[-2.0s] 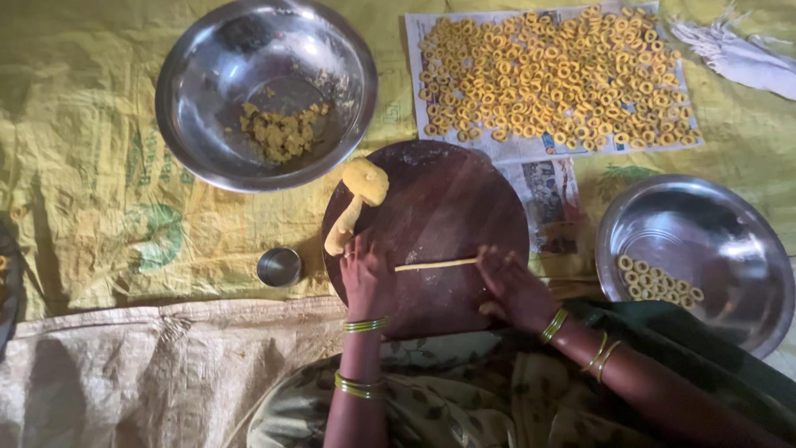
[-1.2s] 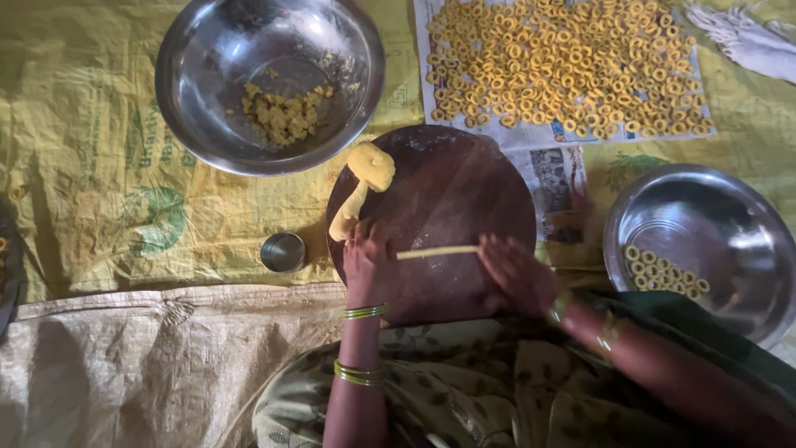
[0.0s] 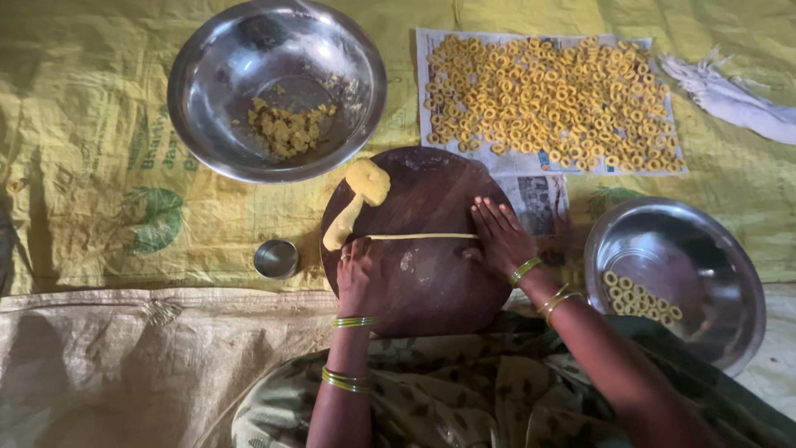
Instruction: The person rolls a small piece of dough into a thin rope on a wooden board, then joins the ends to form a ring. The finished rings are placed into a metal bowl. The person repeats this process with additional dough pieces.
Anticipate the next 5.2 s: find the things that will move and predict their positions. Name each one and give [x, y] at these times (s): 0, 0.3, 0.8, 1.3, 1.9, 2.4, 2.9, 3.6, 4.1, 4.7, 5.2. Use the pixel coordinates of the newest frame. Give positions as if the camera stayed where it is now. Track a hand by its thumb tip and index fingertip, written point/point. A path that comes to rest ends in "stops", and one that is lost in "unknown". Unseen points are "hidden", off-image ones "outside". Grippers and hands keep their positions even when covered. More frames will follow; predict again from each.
thin yellow dough rope: [420, 235] [430, 272] [431, 273] [430, 244] [437, 231] [454, 257] [466, 264] stops
left hand: [383, 258]/[377, 239] [385, 255]/[381, 238] [383, 255]/[379, 240] [384, 253]/[377, 233] [386, 255]/[372, 227] [382, 267]/[381, 249] [373, 275]/[364, 258] [513, 353]/[499, 339] [533, 388]/[531, 383] [510, 361]/[497, 349] [515, 360]/[493, 345]
right hand: [464, 252]/[476, 206] [482, 320]/[477, 266] [481, 312]/[479, 259] [484, 284]/[490, 234] [481, 258]/[491, 210] [520, 251]/[525, 229] [531, 257]/[539, 242] [530, 271]/[529, 253] [524, 274]/[522, 251] [531, 276]/[529, 263] [531, 275]/[530, 263]

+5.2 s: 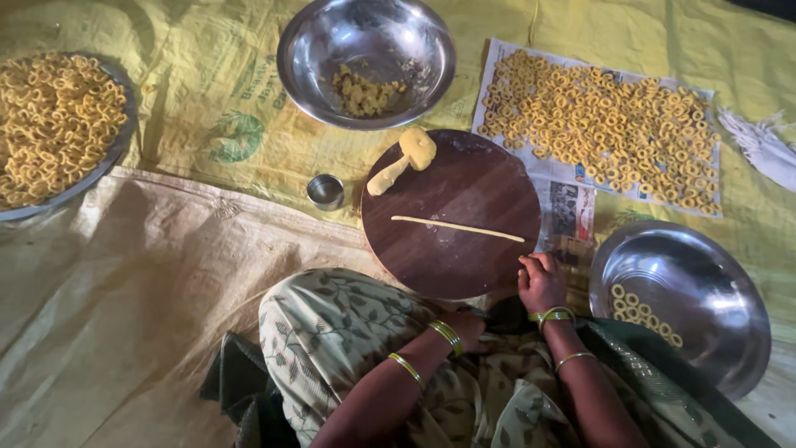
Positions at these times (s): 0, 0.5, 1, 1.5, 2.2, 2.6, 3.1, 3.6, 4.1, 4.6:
thin yellow dough rope: [458, 227] [458, 227] [458, 227] [439, 210] [439, 223] [446, 202] [446, 197] [444, 219] [448, 207] [444, 226]
left hand: [489, 352]/[473, 337] [489, 350]/[473, 334] [476, 320]/[471, 321] [405, 233]/[404, 218] [399, 216]/[401, 202] [400, 219]/[399, 206] [400, 225]/[400, 212] [403, 224]/[403, 211] [400, 229]/[398, 218] [399, 227]/[398, 220]
right hand: [521, 271]/[522, 258] [524, 272]/[521, 256] [530, 278]/[523, 263] [478, 253]/[498, 222] [483, 279]/[500, 241] [489, 250]/[505, 213] [489, 234]/[503, 198] [514, 263]/[526, 226] [494, 244]/[512, 210] [495, 280]/[512, 242]

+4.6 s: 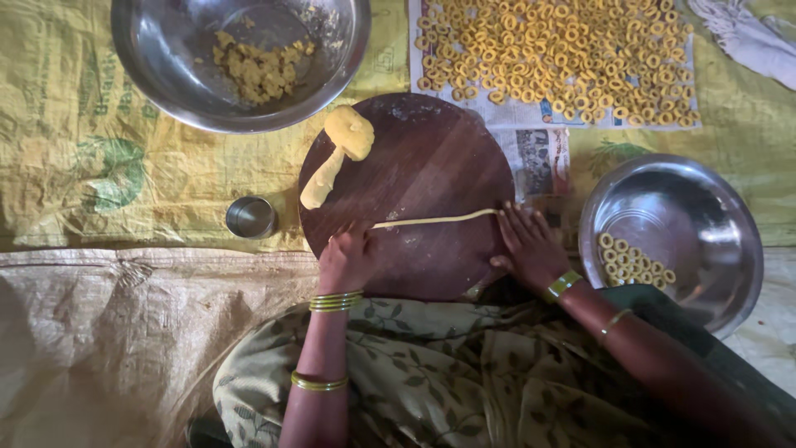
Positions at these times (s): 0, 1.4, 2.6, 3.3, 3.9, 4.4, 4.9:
thin yellow dough rope: [427, 220] [426, 198] [430, 195] [430, 199] [431, 198] [435, 224] [433, 197]
left hand: [373, 236]/[368, 226] [378, 248]/[371, 227] [377, 243]/[370, 223] [380, 245]/[374, 226] [383, 244]/[379, 223] [387, 250]/[382, 228] [384, 251]/[377, 230]
right hand: [494, 260]/[504, 212] [472, 224]/[481, 173] [500, 198]/[518, 158] [490, 233]/[501, 188] [471, 217]/[485, 172] [487, 264]/[492, 215] [481, 228]/[491, 180]

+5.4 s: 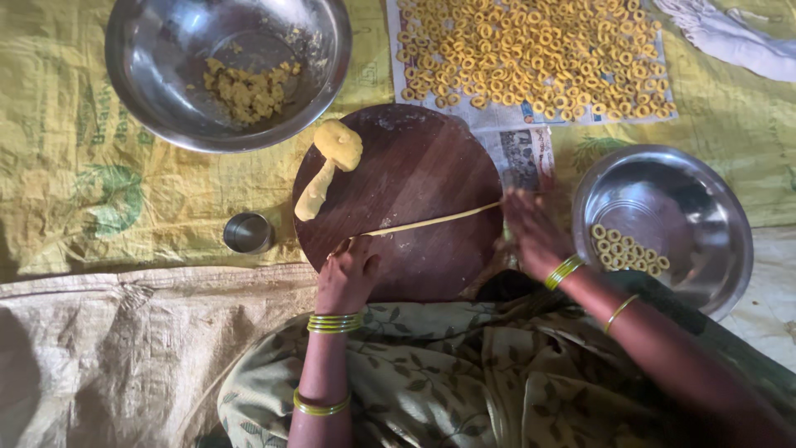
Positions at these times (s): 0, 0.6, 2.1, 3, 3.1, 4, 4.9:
thin yellow dough rope: [424, 223] [413, 185] [410, 219] stops
left hand: [377, 258]/[368, 237] [373, 260]/[364, 240] [371, 260]/[363, 234] [357, 248]/[344, 222] [355, 250]/[344, 226] [359, 240]/[345, 226] [360, 245]/[348, 225]
right hand: [498, 242]/[506, 196] [458, 206]/[466, 158] [452, 264]/[452, 213] [485, 233]/[491, 192] [504, 217]/[506, 184] [455, 247]/[457, 204] [452, 248]/[449, 200]

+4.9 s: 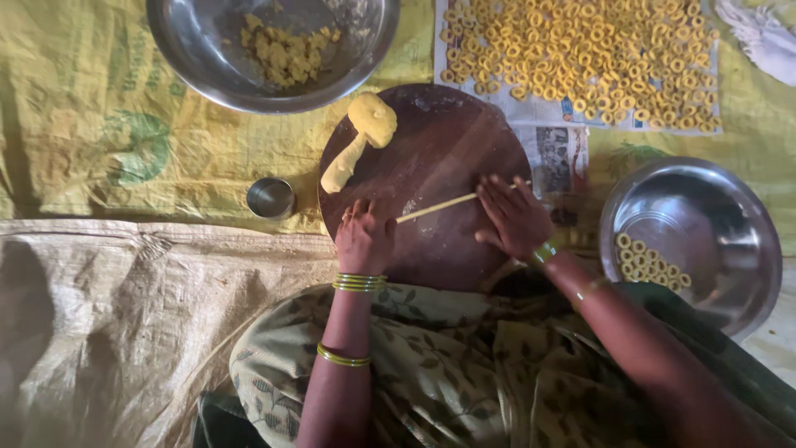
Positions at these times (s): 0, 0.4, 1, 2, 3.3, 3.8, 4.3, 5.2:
thin yellow dough rope: [444, 204] [445, 192] [443, 189] [448, 214] [441, 181] [442, 195] [444, 205] [445, 215]
right hand: [478, 237]/[482, 187] [473, 231]/[476, 180] [461, 208]/[467, 157] [465, 271]/[465, 215] [443, 212]/[451, 163] [439, 240]/[448, 192] [451, 268]/[453, 216] [436, 264]/[443, 212]

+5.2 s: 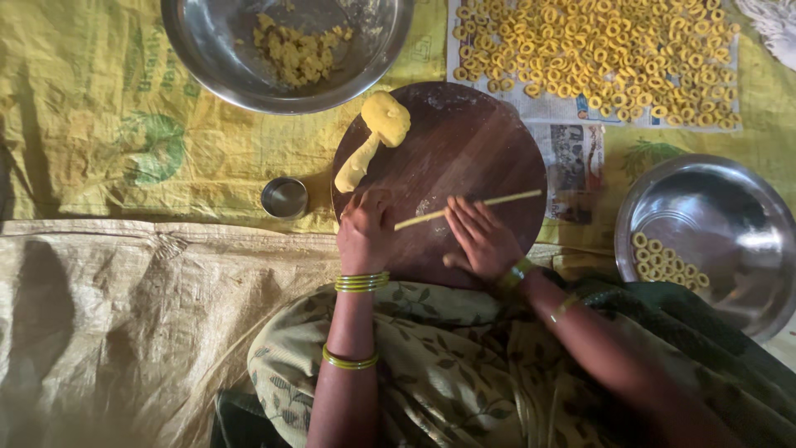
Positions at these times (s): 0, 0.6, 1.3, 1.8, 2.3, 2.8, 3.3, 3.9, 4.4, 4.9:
thin yellow dough rope: [451, 210] [448, 217] [446, 218] [441, 194] [439, 186] [438, 198] [450, 222] [455, 222] [447, 223] [469, 212]
left hand: [387, 206]/[385, 195] [346, 197]/[338, 177] [349, 196]/[340, 181] [345, 195]/[336, 182] [344, 194]/[338, 182] [342, 194]/[334, 178] [365, 204]/[363, 190] [395, 253]/[387, 233] [382, 246]/[374, 237] [408, 235]/[404, 226]
right hand: [442, 259]/[449, 207] [443, 280]/[444, 230] [430, 282]/[431, 231] [410, 250]/[415, 197] [398, 228]/[407, 175] [391, 255]/[395, 203] [430, 282]/[433, 238] [506, 215]/[503, 201] [503, 208]/[500, 205] [536, 184]/[534, 176]

